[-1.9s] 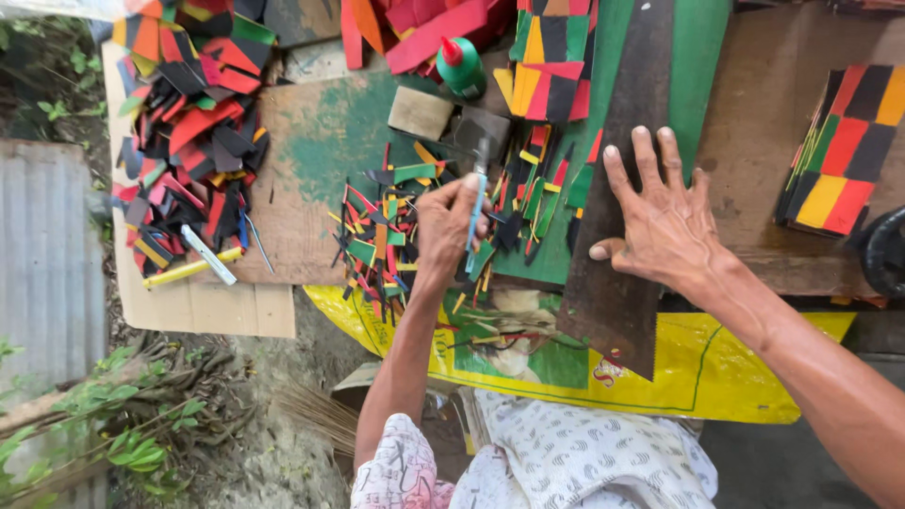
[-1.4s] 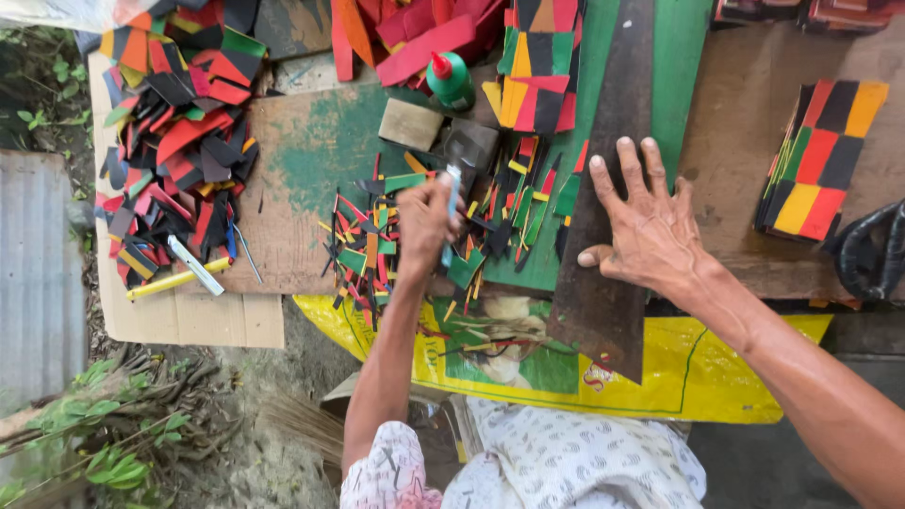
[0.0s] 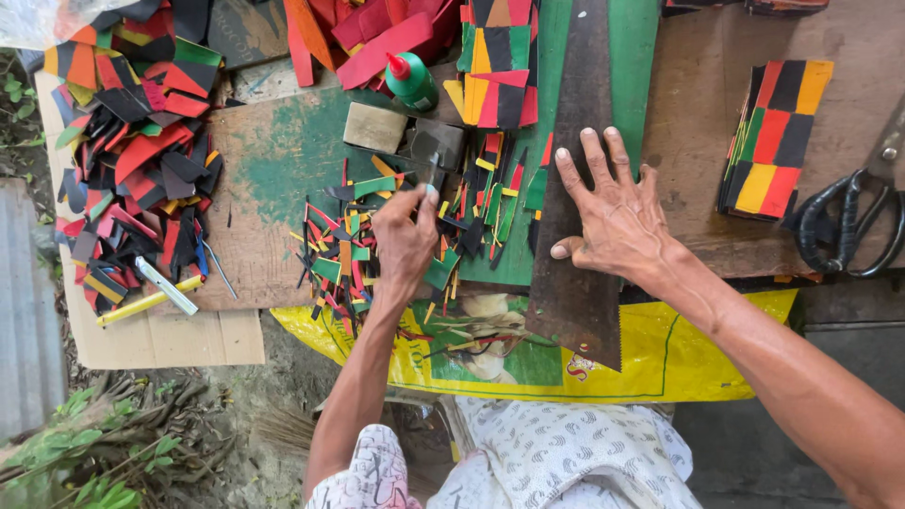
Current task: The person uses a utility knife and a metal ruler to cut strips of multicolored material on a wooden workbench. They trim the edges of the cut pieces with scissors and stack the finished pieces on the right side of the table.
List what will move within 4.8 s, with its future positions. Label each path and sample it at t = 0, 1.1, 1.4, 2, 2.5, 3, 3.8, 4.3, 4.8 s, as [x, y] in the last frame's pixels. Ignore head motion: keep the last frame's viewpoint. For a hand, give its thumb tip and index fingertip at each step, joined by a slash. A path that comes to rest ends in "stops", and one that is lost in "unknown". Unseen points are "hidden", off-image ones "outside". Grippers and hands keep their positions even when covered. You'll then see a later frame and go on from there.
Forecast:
light blue utility knife: [430, 194] [540, 193] [540, 192] [535, 240] [530, 283] [535, 209] [538, 190] [535, 233] [528, 281]
left hand: [424, 191]/[424, 198] [543, 195]/[545, 196] [542, 196]/[541, 198] [537, 248]/[536, 244] [530, 299]/[532, 287] [536, 219]/[540, 217] [541, 196]/[539, 206] [538, 240]/[538, 245] [530, 301]/[530, 287]
right hand: [554, 259]/[561, 155] [559, 254]/[557, 170] [558, 255]/[554, 169] [553, 253]/[546, 170] [556, 258]/[541, 178] [556, 253]/[554, 167] [561, 254]/[552, 167] [557, 254]/[545, 173] [557, 252]/[543, 174]

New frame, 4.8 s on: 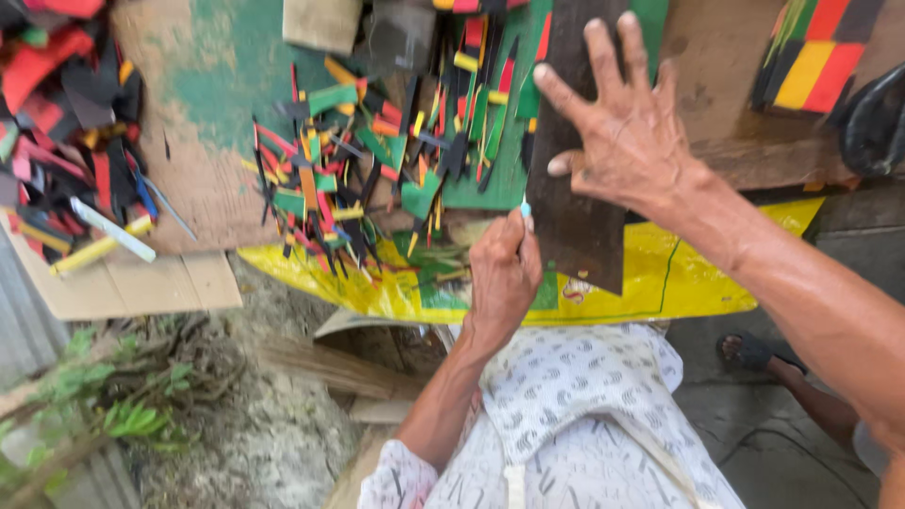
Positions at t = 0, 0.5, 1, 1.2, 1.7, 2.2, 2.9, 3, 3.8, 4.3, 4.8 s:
light blue utility knife: [525, 211] [532, 153] [539, 127] [540, 129] [532, 176] [526, 225] [538, 150] [539, 150] [535, 182] [519, 219] [540, 145]
left hand: [526, 234]/[527, 218] [533, 165]/[531, 150] [542, 130]/[542, 133] [542, 142]/[541, 153] [537, 186]/[537, 187] [528, 237]/[529, 228] [541, 161]/[540, 155] [542, 155]/[542, 157] [537, 204]/[539, 202] [525, 224]/[528, 211] [543, 152]/[542, 154]
right hand: [558, 174]/[542, 75] [559, 178]/[552, 71] [565, 174]/[557, 65] [563, 171]/[556, 63] [563, 173]/[555, 65] [561, 176]/[557, 72] [565, 175]/[561, 77] stops

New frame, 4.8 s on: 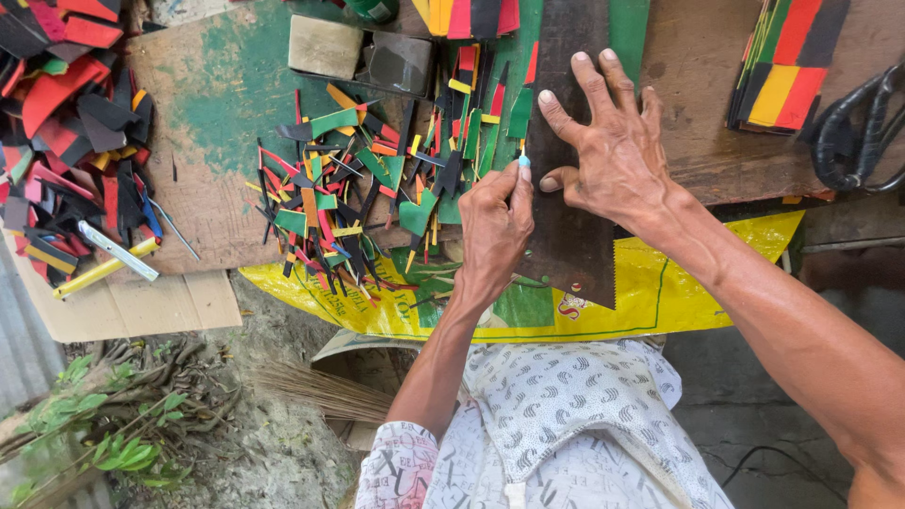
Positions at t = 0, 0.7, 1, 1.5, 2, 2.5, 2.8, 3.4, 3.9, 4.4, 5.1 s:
light blue utility knife: [523, 164] [522, 211] [516, 246] [426, 291] [378, 285] [353, 291] [306, 284] [206, 283] [171, 236] [291, 183] [356, 77]
green glue bottle with red nozzle: [372, 7] [372, 7] [372, 7] [372, 7] [372, 7] outside [173, 77] [167, 122] stops
silver box cutter: [117, 250] [117, 250] [117, 250] [117, 250] [117, 250] [117, 250] [117, 250] [117, 250] [106, 205] [180, 196] [180, 196]
left hand: [526, 170]/[525, 173] [523, 230]/[525, 232] [519, 262]/[518, 255] [427, 299]/[437, 295] [379, 294]/[385, 280] [355, 298]/[353, 277] [310, 291]/[312, 269] [201, 259]/[227, 281] [179, 232]/[176, 237] [299, 195]/[291, 181] [379, 103]/[378, 95]
right hand: [548, 190]/[544, 104] [551, 196]/[546, 111] [552, 202]/[544, 119] [592, 161]/[586, 62] outside outside [225, 99]/outside [242, 142]/[138, 38] [397, 37]/outside [424, 84]/outside [435, 73]/outside

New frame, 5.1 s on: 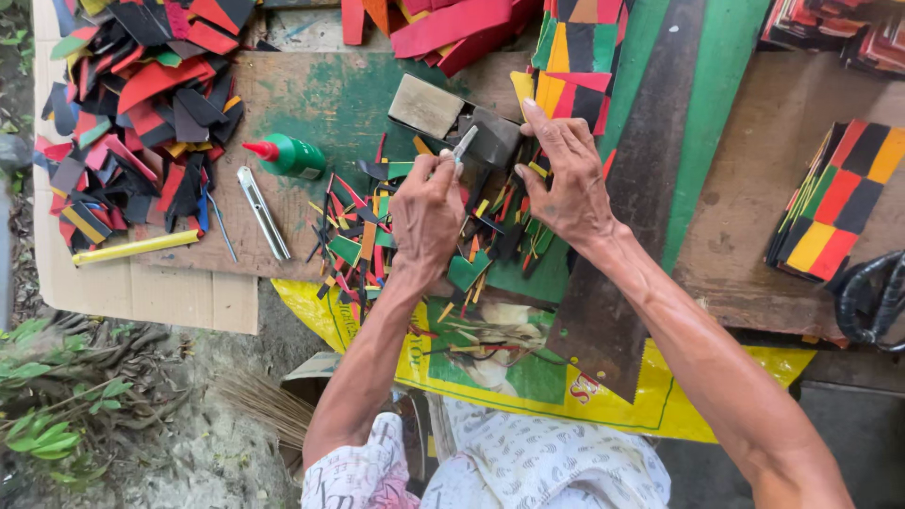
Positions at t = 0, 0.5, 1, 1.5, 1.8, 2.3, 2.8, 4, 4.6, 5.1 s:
light blue utility knife: [454, 158] [479, 184] [457, 164] [462, 207] [470, 213] [455, 199] [453, 168] [507, 301] [600, 186] [601, 188]
left hand: [468, 185]/[467, 177] [470, 186]/[468, 178] [464, 188]/[464, 179] [464, 191]/[472, 204] [461, 179]/[470, 209] [461, 191]/[470, 213] [453, 186]/[448, 177] [513, 308]/[516, 298] [610, 188]/[609, 180] [608, 188]/[598, 196]
right hand: [522, 174]/[529, 101] [527, 176]/[528, 104] [526, 176]/[526, 106] [528, 178]/[527, 107] [529, 179]/[527, 110] [531, 177]/[526, 109] [532, 177]/[524, 114] [595, 260]/[628, 173] stops

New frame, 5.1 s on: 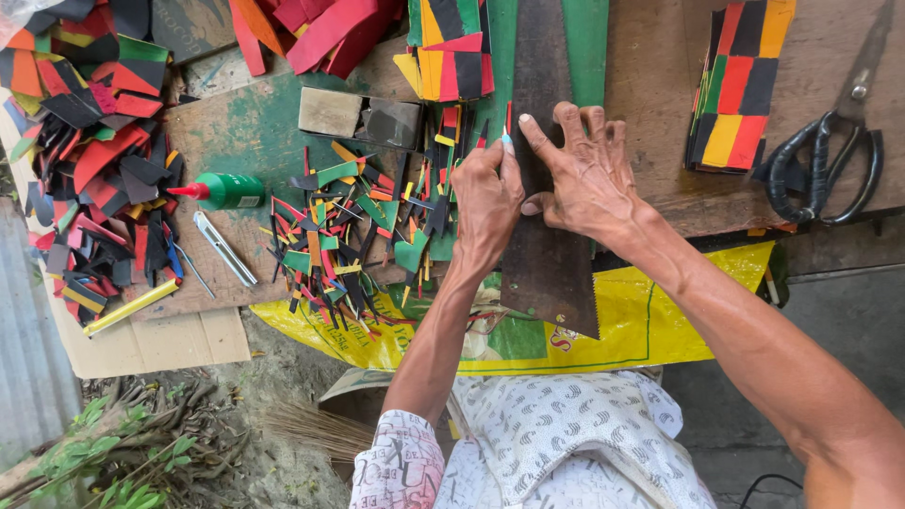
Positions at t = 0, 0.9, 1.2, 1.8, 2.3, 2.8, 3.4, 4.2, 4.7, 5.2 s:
light blue utility knife: [506, 144] [508, 136] [509, 140] [506, 205] [504, 210] [498, 259] [481, 164] [475, 307] [432, 355] [446, 316]
dark tapered saw blade: [546, 163] [546, 163] [546, 163] [546, 163] [546, 163] [546, 163] [546, 163] [538, 160] [440, 162] [490, 126]
red and black patchwork piece with yellow stripe: hidden hidden hidden hidden hidden hidden hidden hidden [535, 154] [597, 156]
left hand: [510, 143]/[509, 153] [513, 136]/[509, 148] [515, 139]/[513, 155] [510, 214]/[507, 221] [510, 223]/[510, 221] [502, 275]/[501, 267] [494, 167]/[481, 175] [500, 290]/[496, 280] [413, 291]/[436, 277] [442, 289]/[463, 279]
right hand: [532, 217]/[525, 121] [532, 215]/[521, 122] [537, 215]/[522, 117] [531, 211]/[523, 117] [529, 215]/[507, 131] [526, 223]/[506, 136] [526, 225]/[529, 121] [518, 221]/[537, 119] [545, 169]/[575, 67] [624, 152]/[681, 72]

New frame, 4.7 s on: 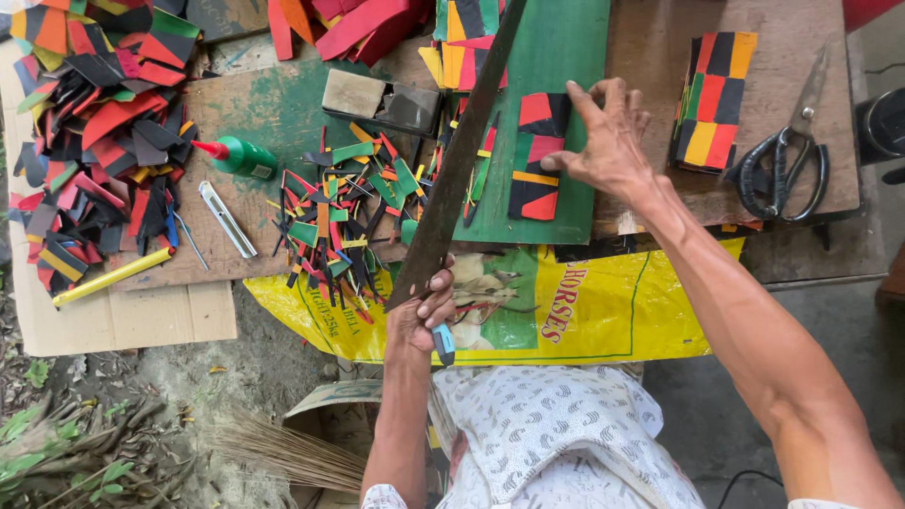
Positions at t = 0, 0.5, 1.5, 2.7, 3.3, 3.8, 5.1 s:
light blue utility knife: [440, 334] [454, 299] [454, 291] [459, 276] [460, 276] [443, 297] [449, 308]
dark tapered saw blade: [460, 156] [503, 130] [521, 179] [525, 175] [524, 175] [493, 176] [489, 195]
red and black patchwork piece with yellow stripe: [539, 157] [590, 147] [701, 113] stops
multicolored patchwork piece with uneven yellow edge: [467, 34] [467, 34] [467, 34] [422, 23] [388, 8] [575, 113] [541, 183]
left hand: [427, 271]/[447, 262] [452, 272]/[470, 267] [473, 268]/[477, 274] [477, 262]/[483, 271] [478, 260]/[482, 268] [452, 274]/[458, 277] [454, 278]/[463, 281]
right hand: [546, 172]/[572, 90] [615, 143]/[656, 84] [667, 94]/outside [464, 34]/[479, 31] [460, 11]/[454, 7] [623, 115]/[636, 99] [560, 199]/[578, 171]

